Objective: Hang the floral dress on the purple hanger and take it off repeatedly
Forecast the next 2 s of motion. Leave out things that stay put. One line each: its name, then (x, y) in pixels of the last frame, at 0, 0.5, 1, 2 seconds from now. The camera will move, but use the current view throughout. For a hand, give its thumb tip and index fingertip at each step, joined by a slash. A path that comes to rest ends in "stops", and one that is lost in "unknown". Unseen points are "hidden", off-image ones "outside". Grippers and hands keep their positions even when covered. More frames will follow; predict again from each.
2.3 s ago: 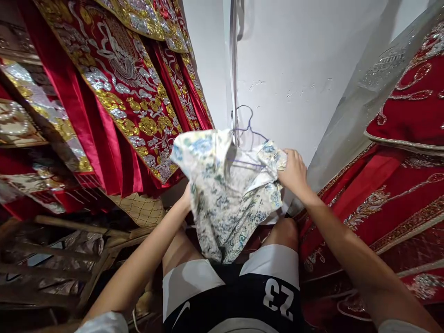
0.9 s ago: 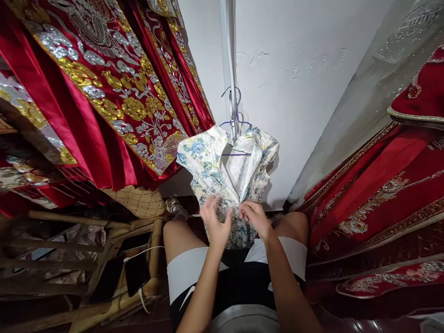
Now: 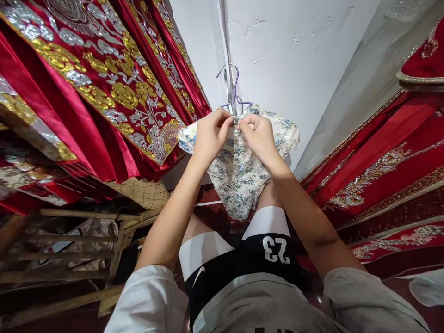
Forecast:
floral dress: (237, 162) (232, 163) (238, 190) (243, 181)
right hand: (238, 125)/(240, 133) (241, 179)/(243, 185) (242, 185)/(241, 192) (260, 143)/(266, 148)

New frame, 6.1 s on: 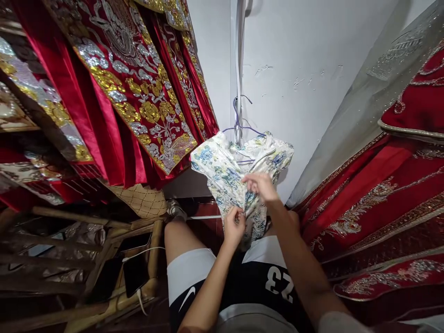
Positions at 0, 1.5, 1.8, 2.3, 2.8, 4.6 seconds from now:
floral dress: (239, 180) (239, 187) (244, 201) (240, 221) (233, 197) (244, 185)
left hand: (244, 213)/(244, 216) (197, 193)/(200, 198) (217, 192)/(220, 196) (233, 214)/(232, 219) (204, 201)/(197, 200) (203, 145)/(205, 132)
right hand: (244, 174)/(242, 181) (253, 198)/(256, 207) (247, 198)/(244, 206) (238, 192)/(242, 187) (253, 158)/(258, 162) (296, 150)/(283, 151)

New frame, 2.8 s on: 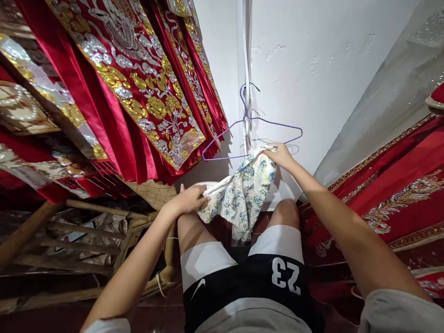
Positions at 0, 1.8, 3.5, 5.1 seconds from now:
floral dress: (243, 192) (254, 181) (243, 175) (247, 180)
purple wire hanger: (249, 128) (246, 125) (269, 123) (251, 126)
left hand: (214, 196)/(207, 195) (211, 140)/(213, 126) (214, 167)/(222, 167) (236, 211)/(240, 207)
right hand: (263, 152)/(268, 156) (312, 142)/(297, 143) (274, 155)/(286, 129) (254, 197)/(255, 203)

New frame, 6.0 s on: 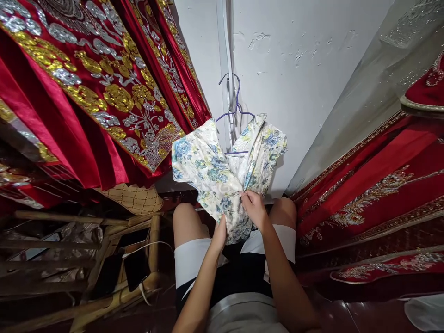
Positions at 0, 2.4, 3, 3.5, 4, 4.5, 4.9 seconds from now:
floral dress: (228, 178) (235, 177) (235, 219) (248, 199) (246, 191) (238, 190) (234, 183)
left hand: (224, 210)/(225, 205) (189, 180)/(196, 177) (240, 190)/(242, 192) (235, 209)/(237, 204) (234, 194)/(224, 199) (191, 186)/(192, 188) (183, 154)/(183, 155)
right hand: (241, 194)/(245, 204) (237, 191)/(236, 197) (244, 188)/(231, 185) (251, 158)/(250, 157) (244, 155)/(244, 151) (260, 152)/(268, 156) (260, 151)/(267, 157)

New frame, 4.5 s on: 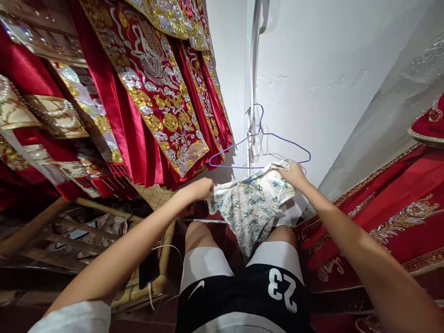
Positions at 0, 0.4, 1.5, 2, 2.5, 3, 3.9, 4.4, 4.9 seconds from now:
floral dress: (251, 203) (248, 195) (259, 197) (267, 186) (252, 197) (270, 178) (253, 188) (243, 194) (238, 194)
purple wire hanger: (259, 142) (259, 142) (261, 140) (254, 129) (254, 140) (268, 124) hidden hidden (246, 141)
left hand: (209, 194)/(210, 196) (206, 165)/(206, 166) (225, 148)/(231, 146) (228, 136)/(226, 147) (219, 152)/(210, 159) (244, 131)/(244, 132) unknown
right hand: (275, 169)/(283, 174) (275, 168)/(282, 174) (310, 162)/(312, 144) unknown

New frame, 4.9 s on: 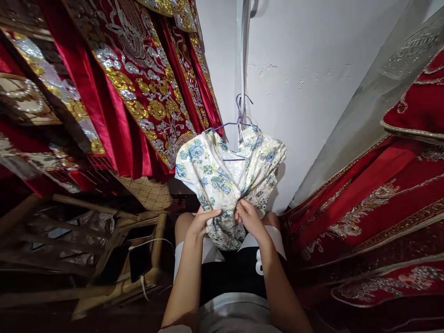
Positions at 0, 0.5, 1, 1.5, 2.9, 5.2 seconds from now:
floral dress: (229, 185) (233, 183) (241, 176) (233, 179) (256, 193) (241, 181)
left hand: (226, 209)/(224, 195) (224, 209)/(222, 203) (240, 217)/(238, 221) (231, 160)/(232, 146) (251, 197)/(253, 202) (208, 133)/(200, 138)
right hand: (236, 202)/(239, 213) (242, 206)/(245, 215) (246, 163)/(249, 167) (244, 144)/(246, 152) (256, 186)/(240, 191) unknown

